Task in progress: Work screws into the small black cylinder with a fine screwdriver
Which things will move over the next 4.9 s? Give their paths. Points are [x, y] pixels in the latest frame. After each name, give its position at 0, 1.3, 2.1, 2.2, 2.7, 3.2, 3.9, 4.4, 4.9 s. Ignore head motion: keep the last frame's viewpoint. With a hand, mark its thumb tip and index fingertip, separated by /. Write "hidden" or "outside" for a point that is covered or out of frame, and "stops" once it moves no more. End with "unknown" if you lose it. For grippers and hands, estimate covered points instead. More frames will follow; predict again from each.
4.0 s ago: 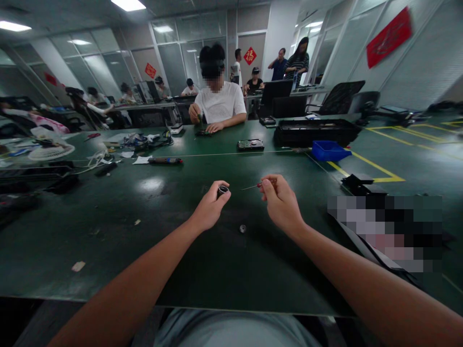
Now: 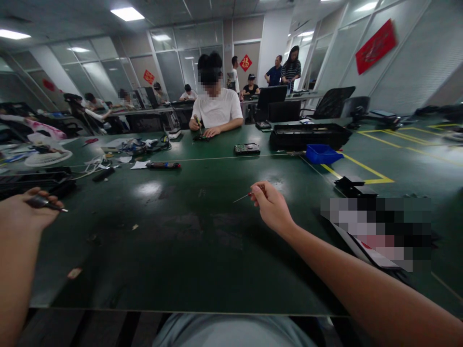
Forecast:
small black cylinder: [42, 202] [226, 210] [224, 204] stops
left hand: [38, 197]/[42, 191] [233, 215]/[239, 207] [229, 209]/[232, 197] stops
right hand: [254, 186]/[251, 191] [255, 186]/[252, 190] [253, 190]/[250, 189] [253, 190]/[250, 191] [248, 190]/[257, 202] [246, 195]/[248, 196] [250, 191]/[244, 192] [254, 190]/[247, 187] [258, 181]/[255, 189]

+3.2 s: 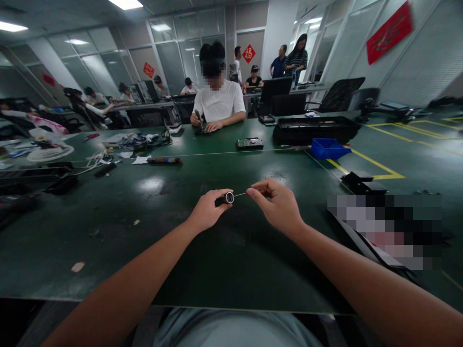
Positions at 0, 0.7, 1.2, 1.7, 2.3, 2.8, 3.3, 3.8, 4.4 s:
fine screwdriver with red handle: [248, 193] [250, 194] [250, 194] [253, 189] stops
small black cylinder: [225, 199] [225, 199] [225, 199] [226, 200] [226, 201] [220, 192] [230, 202] [234, 211] [209, 194]
small round metal end cap: [229, 198] [230, 198] [229, 198] [231, 199] [235, 204] [239, 212] [239, 212] [238, 213] hidden
left hand: [231, 205]/[234, 191] [230, 205]/[233, 191] [230, 205]/[233, 191] [230, 204]/[235, 191] [231, 206]/[235, 193] [225, 196]/[225, 184] [238, 211]/[242, 209] [239, 218]/[240, 213] [216, 183]/[221, 185]
right hand: [249, 190]/[251, 191] [254, 186]/[247, 188] [257, 185]/[249, 182] [261, 176]/[258, 184] [269, 177]/[262, 181] [266, 178]/[261, 181] [267, 178]/[260, 181] stops

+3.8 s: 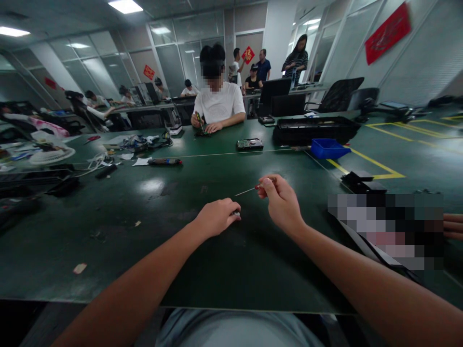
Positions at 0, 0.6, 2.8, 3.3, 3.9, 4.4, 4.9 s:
fine screwdriver with red handle: [255, 188] [254, 189] [254, 190] [254, 189] [253, 190] [252, 194] [255, 201]
small black cylinder: [234, 212] [210, 195] hidden hidden [62, 200] [177, 174] [235, 207]
left hand: [239, 218]/[240, 214] [216, 184]/[221, 186] unknown
right hand: [264, 179]/[259, 183] [263, 179]/[258, 184] [262, 179]/[257, 185] [262, 179]/[257, 185] [262, 179]/[257, 185] [259, 179]/[256, 191] [256, 183]/[257, 195]

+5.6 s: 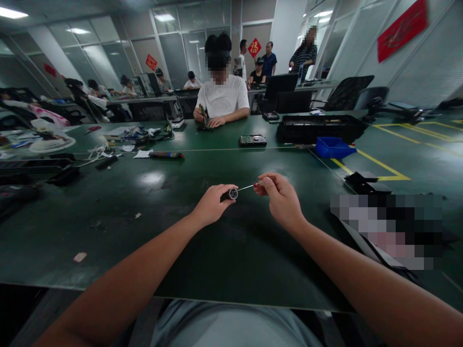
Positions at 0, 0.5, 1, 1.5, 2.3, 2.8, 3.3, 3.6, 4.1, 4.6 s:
right hand: [264, 177]/[258, 179] [264, 178]/[258, 180] [254, 184]/[255, 190] [260, 182]/[253, 183] [260, 182]/[258, 180] [265, 173]/[261, 184] [265, 175]/[260, 179] [257, 178]/[263, 190] [261, 178]/[253, 186] [260, 182]/[257, 179]

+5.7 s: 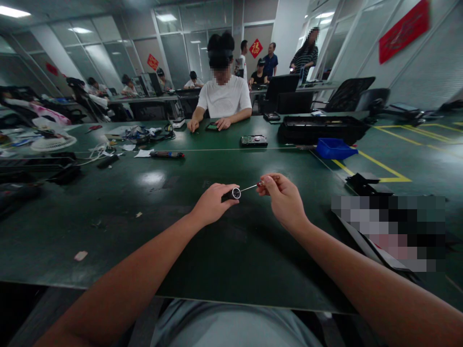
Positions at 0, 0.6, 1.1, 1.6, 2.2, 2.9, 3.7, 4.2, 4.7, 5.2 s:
small black cylinder: [232, 195] [232, 196] [231, 195] [231, 195] [231, 195] [230, 195] [229, 193] [227, 194] [231, 206] [208, 179]
small round metal end cap: [237, 193] [236, 195] [236, 194] [236, 194] [235, 194] [235, 194] [235, 207] [235, 207] hidden hidden
left hand: [237, 201]/[239, 187] [236, 201]/[239, 188] [236, 201]/[238, 188] [236, 201]/[238, 188] [236, 201]/[238, 188] [235, 200]/[239, 189] [234, 198]/[236, 188] [237, 197]/[234, 192] [238, 211]/[236, 207] [213, 170]/[215, 170]
right hand: [264, 176]/[260, 180] [253, 186]/[259, 192] [258, 184]/[253, 190] [261, 182]/[253, 186] [261, 181]/[258, 181] [273, 173]/[268, 178] [268, 178]/[264, 182] stops

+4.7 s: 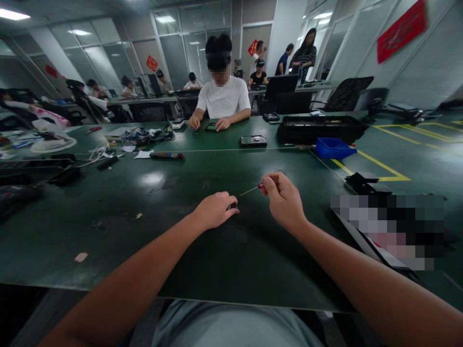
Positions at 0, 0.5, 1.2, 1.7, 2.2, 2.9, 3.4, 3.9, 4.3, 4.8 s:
small black cylinder: [231, 206] [208, 180] [89, 188] hidden hidden [133, 173] [228, 194] stops
left hand: [239, 211]/[237, 207] [213, 170]/[215, 170] [95, 178]/[99, 175] unknown
right hand: [266, 178]/[262, 183] [266, 178]/[262, 182] [262, 180]/[259, 186] [260, 181]/[257, 187] [259, 182]/[257, 188] [259, 183]/[256, 188] [257, 183]/[256, 189] [259, 183]/[254, 187] [257, 184]/[252, 182] [262, 182]/[257, 182]

